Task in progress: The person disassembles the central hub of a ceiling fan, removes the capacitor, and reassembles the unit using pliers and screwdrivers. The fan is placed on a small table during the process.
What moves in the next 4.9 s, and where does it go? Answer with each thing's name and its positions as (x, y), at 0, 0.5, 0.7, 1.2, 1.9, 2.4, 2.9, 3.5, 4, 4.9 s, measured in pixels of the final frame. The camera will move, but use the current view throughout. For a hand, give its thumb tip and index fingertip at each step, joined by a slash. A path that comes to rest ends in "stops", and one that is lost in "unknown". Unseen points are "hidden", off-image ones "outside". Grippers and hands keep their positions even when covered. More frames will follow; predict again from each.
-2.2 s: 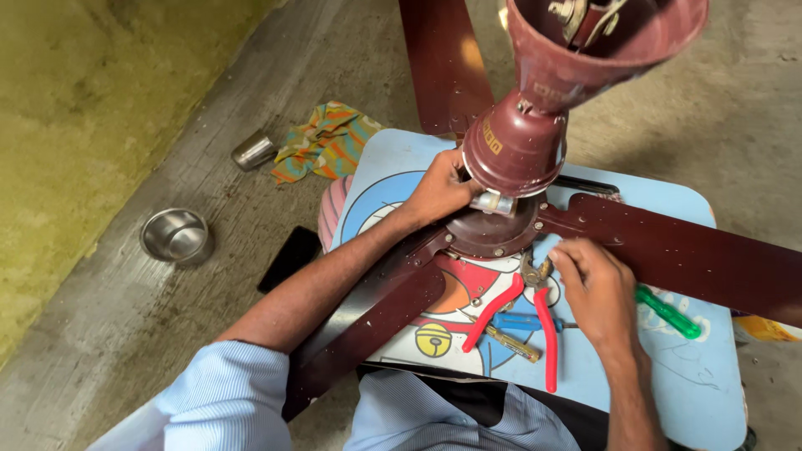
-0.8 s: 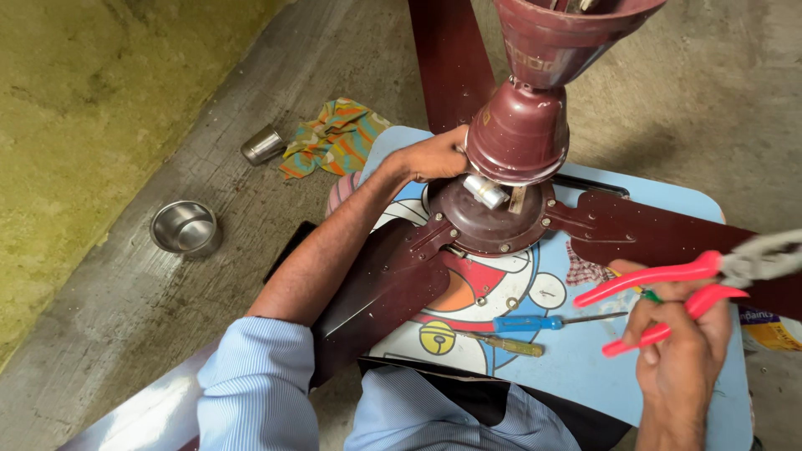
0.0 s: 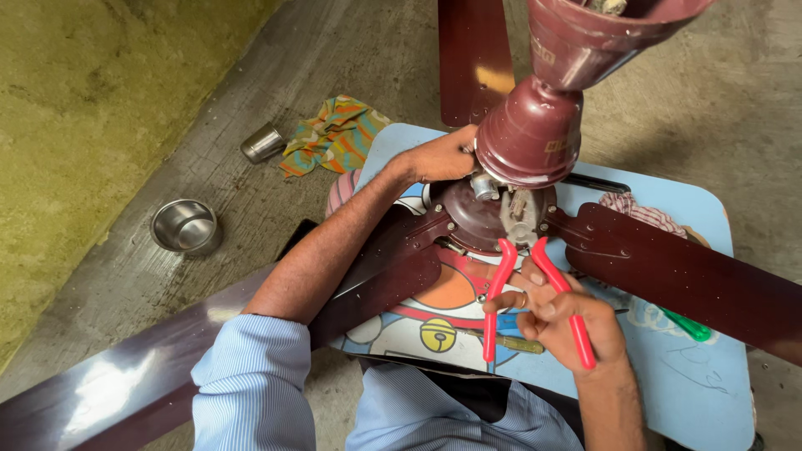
red-handled pliers: (524, 259) (523, 236) (524, 239) (516, 238) (523, 233) (546, 232) (554, 262) (565, 299) stops
left hand: (477, 163)/(496, 142) (479, 163)/(495, 143) (479, 163)/(496, 140) (481, 163)/(501, 146) (499, 165)/(514, 156) (502, 166)/(508, 157) (505, 168)/(516, 164) (489, 167)/(508, 157) (486, 163)/(496, 156) (498, 168)/(504, 133)
right hand: (546, 305)/(533, 279) (546, 274)/(543, 264) (544, 275)/(540, 262) (532, 268)/(497, 237) (539, 279)/(508, 251) (533, 279)/(569, 227) (539, 260)/(557, 259) (512, 184)/(523, 175) (519, 185)/(523, 175) (528, 184)/(581, 127)

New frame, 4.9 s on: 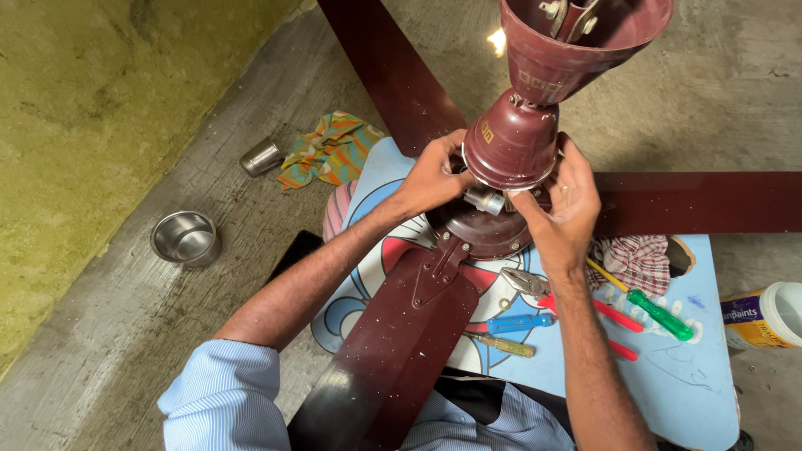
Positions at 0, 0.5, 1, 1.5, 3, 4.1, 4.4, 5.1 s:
left hand: (487, 175)/(492, 143) (489, 170)/(493, 143) (482, 172)/(489, 149) (479, 180)/(488, 160) (469, 156)/(471, 139) (469, 158)/(470, 137) (475, 158)/(481, 144) (473, 152)/(479, 158)
right hand: (514, 189)/(561, 137) (515, 180)/(560, 124) (502, 184)/(508, 165) (509, 188)/(511, 176) (494, 176)/(499, 167) (498, 172)/(500, 163) (496, 176)/(505, 163) (496, 180)/(517, 156)

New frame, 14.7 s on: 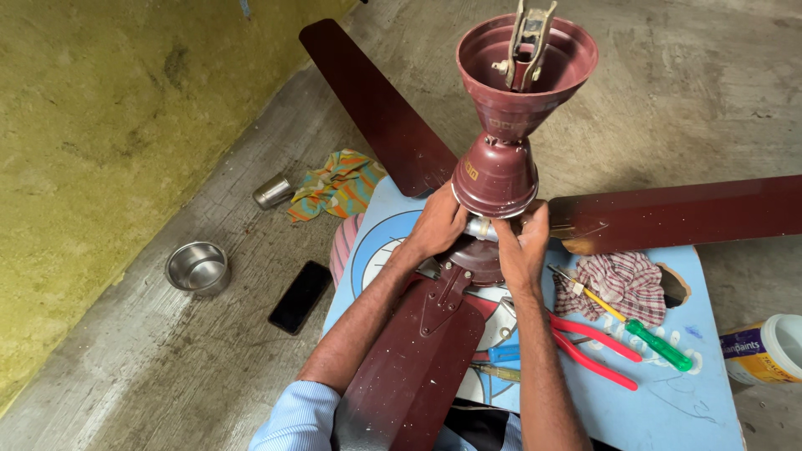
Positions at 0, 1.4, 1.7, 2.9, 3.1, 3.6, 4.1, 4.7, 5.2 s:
left hand: (468, 195)/(476, 182) (480, 201)/(488, 173) (470, 211)/(490, 184) (471, 193)/(483, 172) (469, 193)/(481, 173) (456, 200)/(452, 199) (484, 315)/(491, 310) (524, 299)/(528, 292) (532, 301)/(534, 293)
right hand: (491, 211)/(514, 193) (495, 210)/(519, 188) (493, 211)/(517, 190) (500, 212)/(523, 195) (500, 213)/(523, 193) (525, 243)/(521, 234) (548, 291)/(541, 283) (557, 294)/(553, 285) (541, 325)/(556, 316)

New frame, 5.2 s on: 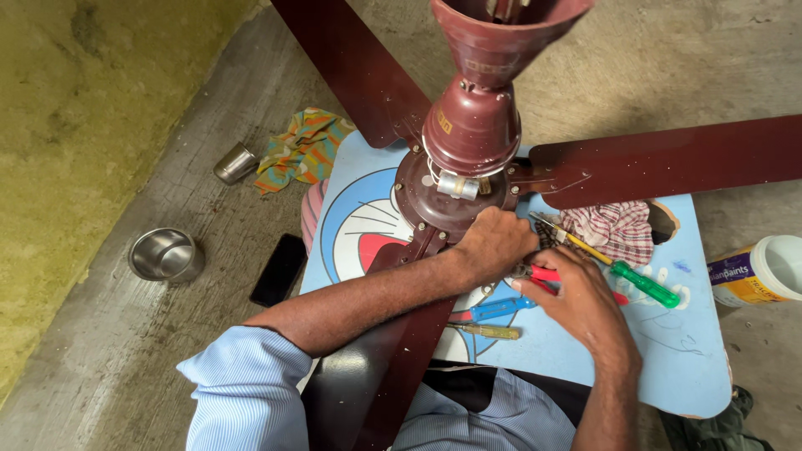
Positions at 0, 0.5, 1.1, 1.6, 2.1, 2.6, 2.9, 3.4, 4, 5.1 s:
maroon ceiling fan: (460, 183) (460, 183) (454, 181) (451, 175) (438, 155) (416, 153) (420, 163) stops
red-handled pliers: (543, 277) (553, 280) (578, 275) stops
blue-handled screwdriver: (519, 303) (519, 303) (497, 293) (507, 301) (502, 294) stops
metal bolt: hidden hidden hidden (424, 244) (443, 245) (461, 245) (472, 245) (435, 211) (430, 179) hidden
left hand: (512, 255)/(514, 246) (493, 258)/(494, 256) (425, 337)/(431, 254) (402, 320)/(403, 229) (388, 297)/(391, 208) (380, 299)/(380, 210) (383, 302)/(383, 215) (432, 230)/(430, 191) (436, 196)/(435, 192) (411, 143)/(415, 132)
right hand: (520, 281)/(537, 269) (537, 297)/(543, 267) (490, 303)/(483, 282) (496, 305)/(496, 294) (433, 264)/(423, 240) (431, 259)/(418, 246) (476, 240)/(473, 230) (451, 210)/(450, 197) (442, 209)/(443, 183) (447, 142)/(442, 145)

